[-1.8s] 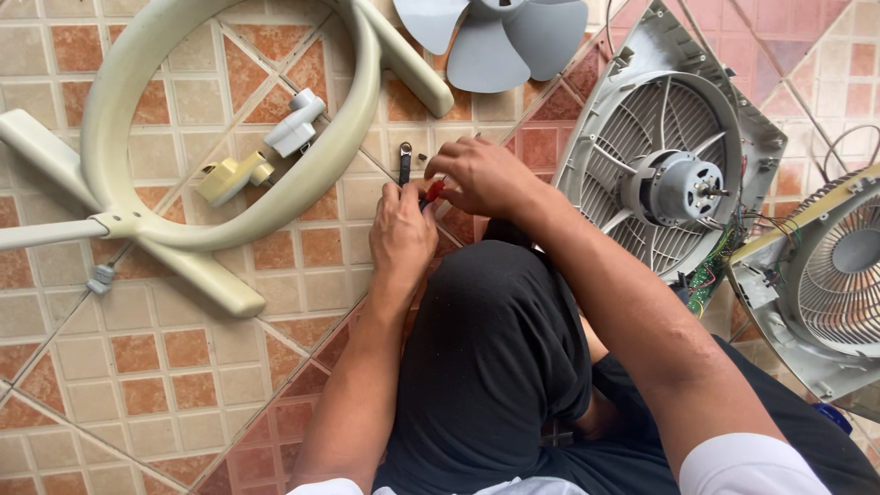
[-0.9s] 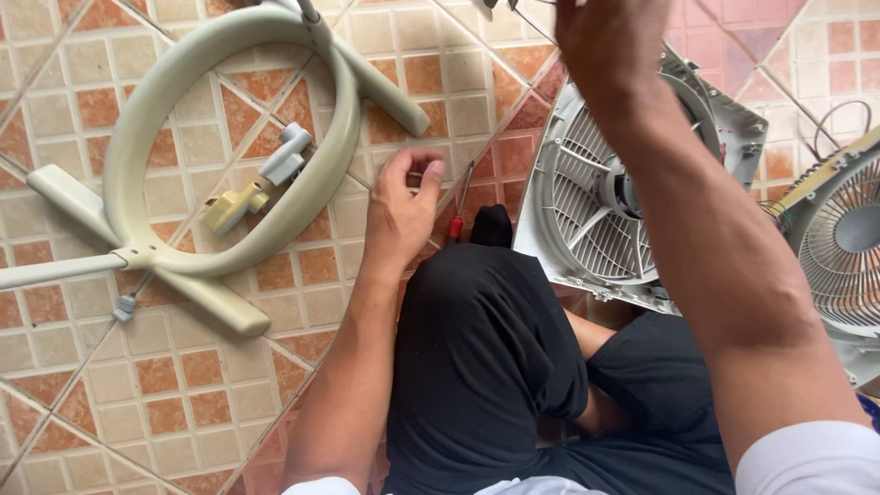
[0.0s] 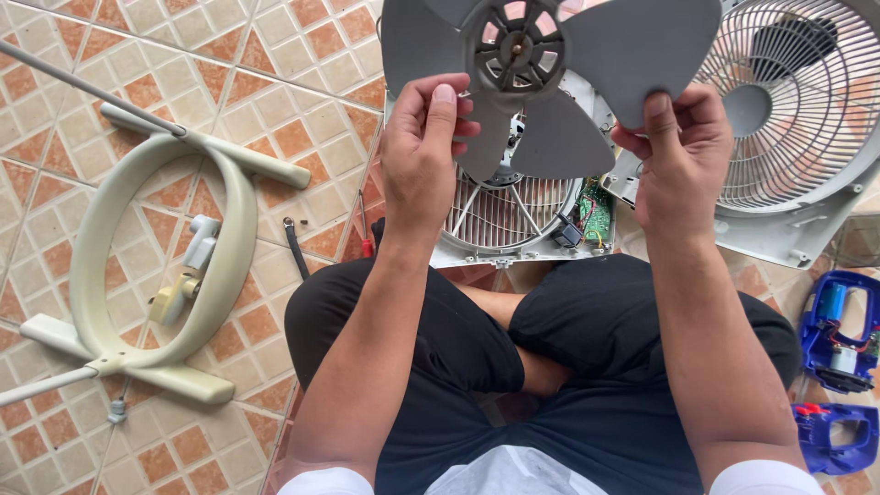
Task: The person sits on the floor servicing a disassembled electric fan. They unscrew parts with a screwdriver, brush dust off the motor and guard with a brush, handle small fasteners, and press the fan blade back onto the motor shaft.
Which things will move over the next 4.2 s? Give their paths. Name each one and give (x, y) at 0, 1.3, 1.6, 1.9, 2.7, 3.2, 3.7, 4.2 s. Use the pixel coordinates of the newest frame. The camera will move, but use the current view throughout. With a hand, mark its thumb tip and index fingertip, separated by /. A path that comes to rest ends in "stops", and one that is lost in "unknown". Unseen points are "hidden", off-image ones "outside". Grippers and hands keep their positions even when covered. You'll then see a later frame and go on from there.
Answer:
gray plastic fan blade: (518, 48) (566, 93) (567, 88) (542, 86) (546, 96) (585, 115) stops
left hand: (445, 93)/(464, 82) (454, 139)/(429, 109) (441, 132)/(418, 102) (407, 120)/(421, 101) (486, 159)/(481, 137) (502, 171)/(500, 151) (508, 171)/(506, 155) (511, 173)/(506, 161)
right hand: (662, 102)/(663, 107) (654, 120)/(652, 115) (645, 125)/(667, 105) (625, 153)/(640, 158) (516, 242)/(509, 206) (675, 135)/(722, 107) (666, 130)/(688, 118) (648, 132)/(669, 114)

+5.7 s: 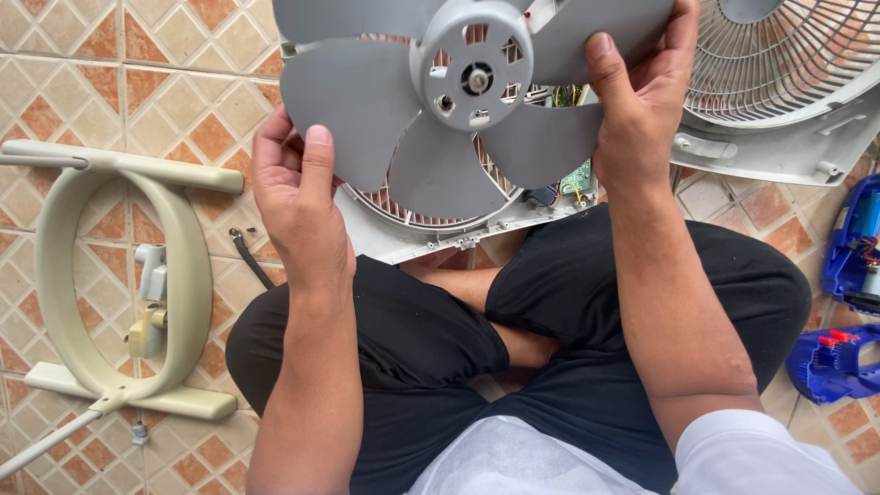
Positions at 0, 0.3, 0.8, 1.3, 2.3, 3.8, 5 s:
gray plastic fan blade: (476, 77) (368, 77) (241, 38) (273, 40) (439, 67) (452, 98) (454, 98)
left hand: (311, 131)/(304, 106) (224, 140)/(225, 120) (172, 158)/(171, 142) (184, 154)/(179, 129) (297, 131)/(300, 115) (465, 152)/(434, 45) (470, 147)/(438, 42)
right hand: (591, 48)/outside (581, 41)/(578, 12) (454, 98)/(450, 87) (452, 100)/(460, 90) (510, 68)/(504, 51) (517, 71)/(530, 23) (479, 134)/(473, 65)

